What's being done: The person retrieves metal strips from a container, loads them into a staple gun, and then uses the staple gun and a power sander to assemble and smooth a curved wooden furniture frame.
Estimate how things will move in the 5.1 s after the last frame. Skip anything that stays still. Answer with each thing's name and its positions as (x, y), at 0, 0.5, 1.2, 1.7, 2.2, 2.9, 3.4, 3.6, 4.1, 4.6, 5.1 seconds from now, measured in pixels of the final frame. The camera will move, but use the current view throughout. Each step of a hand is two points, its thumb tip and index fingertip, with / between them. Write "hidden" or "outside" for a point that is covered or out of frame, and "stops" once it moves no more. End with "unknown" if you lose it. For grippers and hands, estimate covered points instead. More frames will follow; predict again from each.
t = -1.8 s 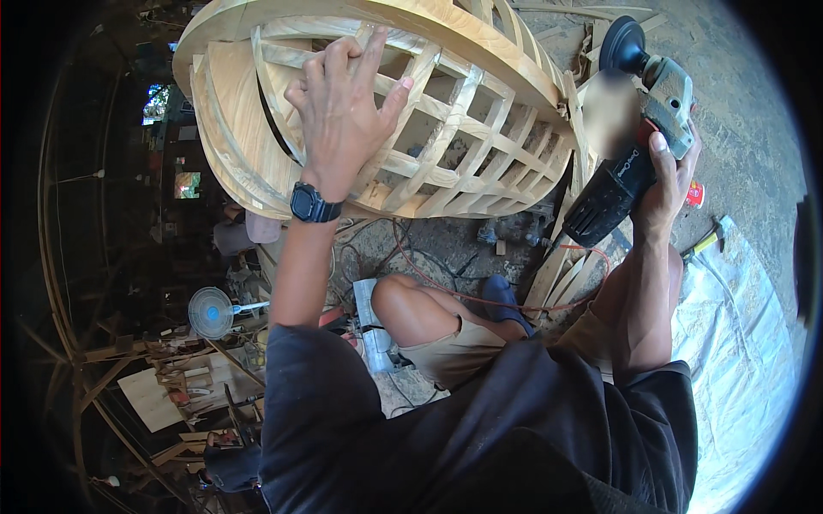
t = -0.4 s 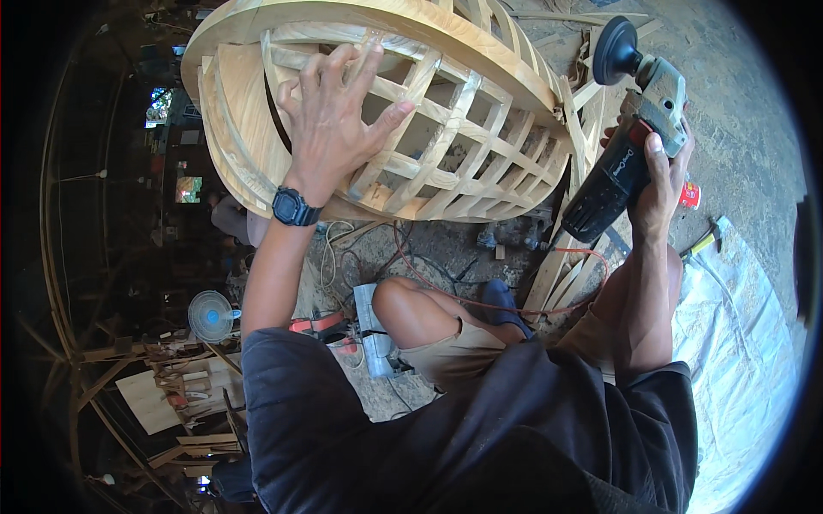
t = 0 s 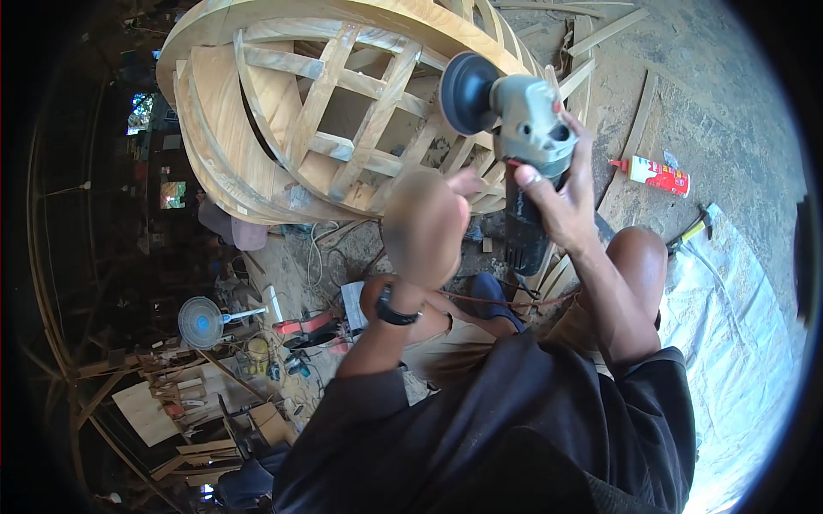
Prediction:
angle grinder with black sanding disc: (525, 145) (478, 133) (477, 139) (476, 138) (467, 130) (473, 133) (478, 152) (475, 150) (477, 151) (477, 150) (465, 153)
left hand: (463, 199)/(474, 174) (471, 202)/(492, 183) (484, 223)/(493, 199) (485, 222)/(488, 195) (478, 218)/(483, 194) (480, 222)/(484, 193) (490, 241)/(495, 210) (479, 233)/(488, 200) (484, 234)/(488, 203) (477, 229)/(472, 195) (463, 225)/(467, 195)
right hand: (520, 171)/(562, 115) (467, 160)/(511, 98) (468, 168)/(517, 102) (464, 165)/(508, 109) (458, 160)/(497, 102) (463, 167)/(508, 101) (475, 189)/(522, 112) (470, 186)/(519, 109) (472, 186)/(518, 116) (461, 183)/(514, 117) (451, 187)/(507, 118)

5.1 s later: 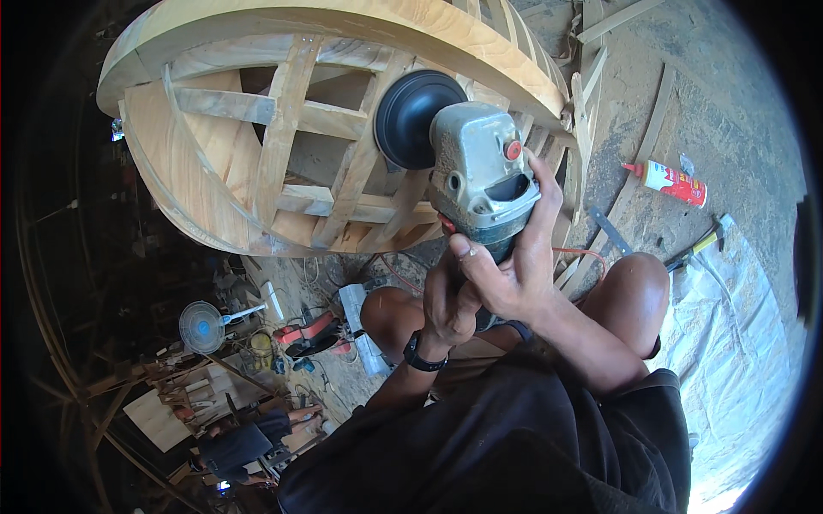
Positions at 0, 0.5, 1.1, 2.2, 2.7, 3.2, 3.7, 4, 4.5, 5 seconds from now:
angle grinder with black sanding disc: (480, 193) (477, 191) (483, 180) (485, 181) (501, 186) (495, 190) (514, 210) (496, 187) (496, 200) (525, 207)
left hand: (476, 282)/(478, 232) (485, 297)/(493, 242) (487, 295)/(497, 232) (496, 298)/(502, 251) (498, 293)/(504, 243) (500, 295)/(501, 242) (509, 302)/(504, 245) (495, 283)/(491, 230) (501, 294)/(503, 240) (519, 294)/(517, 248)
right hand: (463, 243)/(536, 154) (467, 247)/(530, 149) (474, 241)/(541, 132) (475, 243)/(540, 128) (491, 244)/(553, 145) (489, 245)/(551, 145) (493, 260)/(563, 170) (482, 240)/(546, 148) (484, 251)/(547, 161) (506, 249)/(573, 174)

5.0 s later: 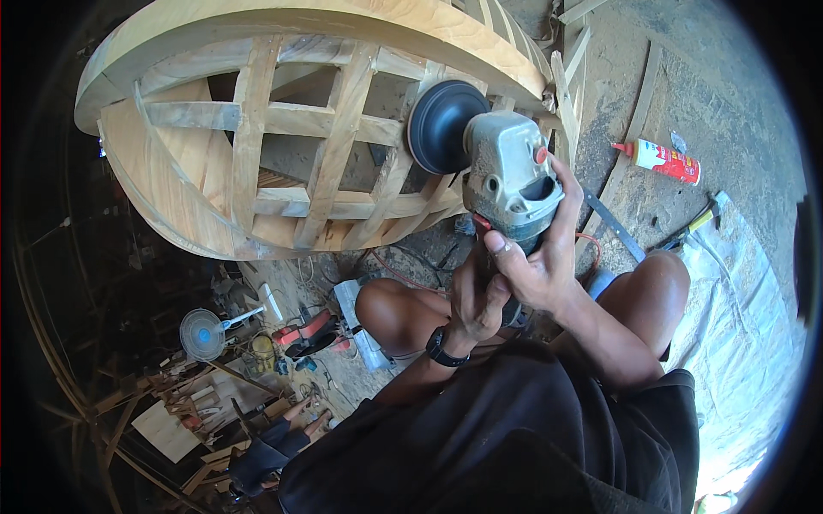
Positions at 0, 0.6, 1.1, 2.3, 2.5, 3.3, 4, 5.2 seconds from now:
angle grinder with black sanding disc: (509, 193) (505, 182) (506, 182) (518, 185) (520, 181) (514, 174) (501, 174) (502, 176)
left hand: (508, 284)/(505, 235) (506, 271)/(494, 225) (506, 274)/(493, 226) (517, 274)/(503, 235) (515, 270)/(501, 230) (507, 269)/(496, 225) stops
right hand: (491, 238)/(558, 155) (490, 224)/(546, 151) (495, 223)/(548, 149) (507, 221)/(554, 160) (504, 217)/(553, 161) (500, 216)/(553, 152) (488, 222)/(545, 144) unknown

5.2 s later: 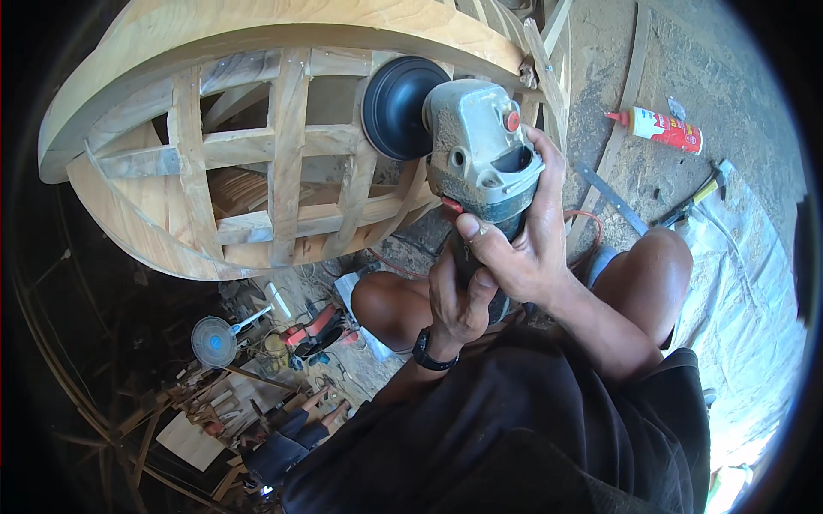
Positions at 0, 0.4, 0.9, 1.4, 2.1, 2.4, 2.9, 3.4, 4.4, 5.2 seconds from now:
angle grinder with black sanding disc: (480, 167) (492, 165) (493, 168) (510, 174) (497, 167) (488, 169) (434, 178) (430, 180) (415, 176) (410, 202)
left hand: (491, 275)/(476, 217) (501, 268)/(483, 214) (503, 269)/(486, 220) (509, 268)/(497, 231) (502, 267)/(488, 225) (493, 272)/(479, 224) (454, 290)/(445, 220) (452, 299)/(444, 227) (443, 302)/(447, 234) (439, 306)/(444, 245)

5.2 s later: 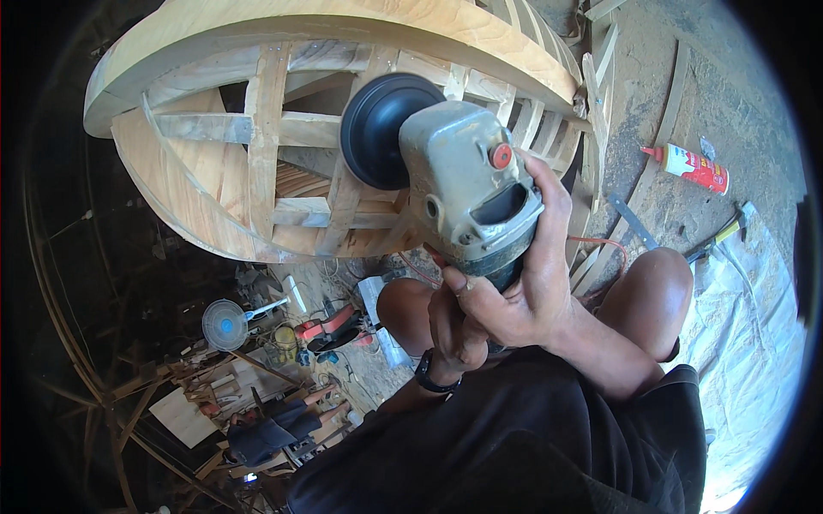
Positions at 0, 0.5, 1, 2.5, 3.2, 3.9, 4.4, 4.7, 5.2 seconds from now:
angle grinder with black sanding disc: (467, 209) (458, 188) (434, 183) (517, 206) (384, 168) (488, 208) (480, 183) (466, 178) (482, 180)
left hand: (478, 312)/(488, 255) (474, 308)/(481, 253) (467, 314)/(473, 252) (524, 307)/(513, 239) (425, 311)/(438, 227) (498, 312)/(502, 245) (493, 292)/(501, 234) (492, 289)/(502, 233) (503, 288)/(509, 236)
right hand: (464, 272)/(533, 149) (453, 258)/(526, 125) (450, 261)/(497, 117) (487, 267)/(565, 156) (386, 260)/(456, 101) (479, 264)/(545, 158) (477, 254)/(533, 134) (470, 249)/(525, 123) (479, 250)/(539, 132)

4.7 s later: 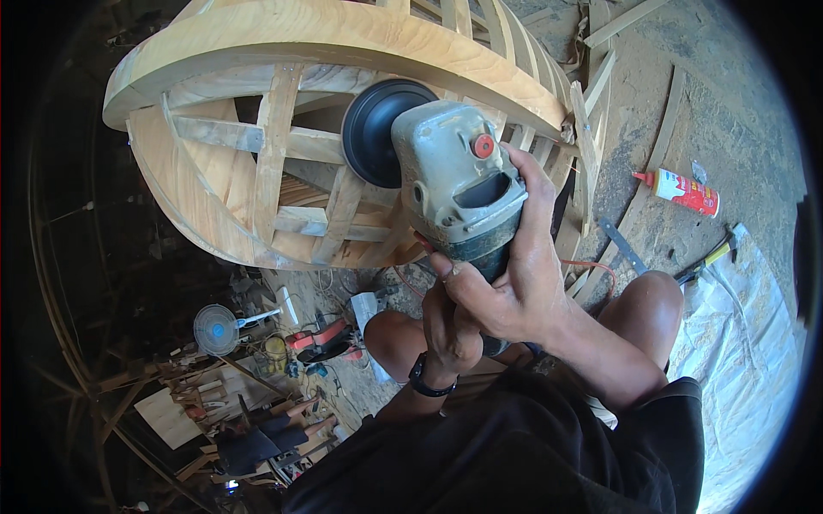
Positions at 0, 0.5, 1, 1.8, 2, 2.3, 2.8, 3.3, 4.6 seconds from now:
angle grinder with black sanding disc: (455, 197) (471, 199) (481, 202) (486, 218) (513, 217) (482, 219) (476, 213) (464, 209) (484, 208)
left hand: (475, 301)/(489, 250) (486, 301)/(495, 254) (494, 301)/(497, 252) (497, 310)/(495, 265) (501, 299)/(497, 253) (487, 300)/(481, 246) (474, 300)/(476, 250) (478, 311)/(485, 259) (491, 305)/(487, 252)
right hand: (455, 262)/(511, 147) (464, 264)/(524, 156) (477, 262)/(532, 159) (477, 271)/(536, 172) (488, 267)/(554, 177) (464, 269)/(532, 175) (454, 268)/(524, 170) (449, 273)/(518, 159) (472, 266)/(534, 166)

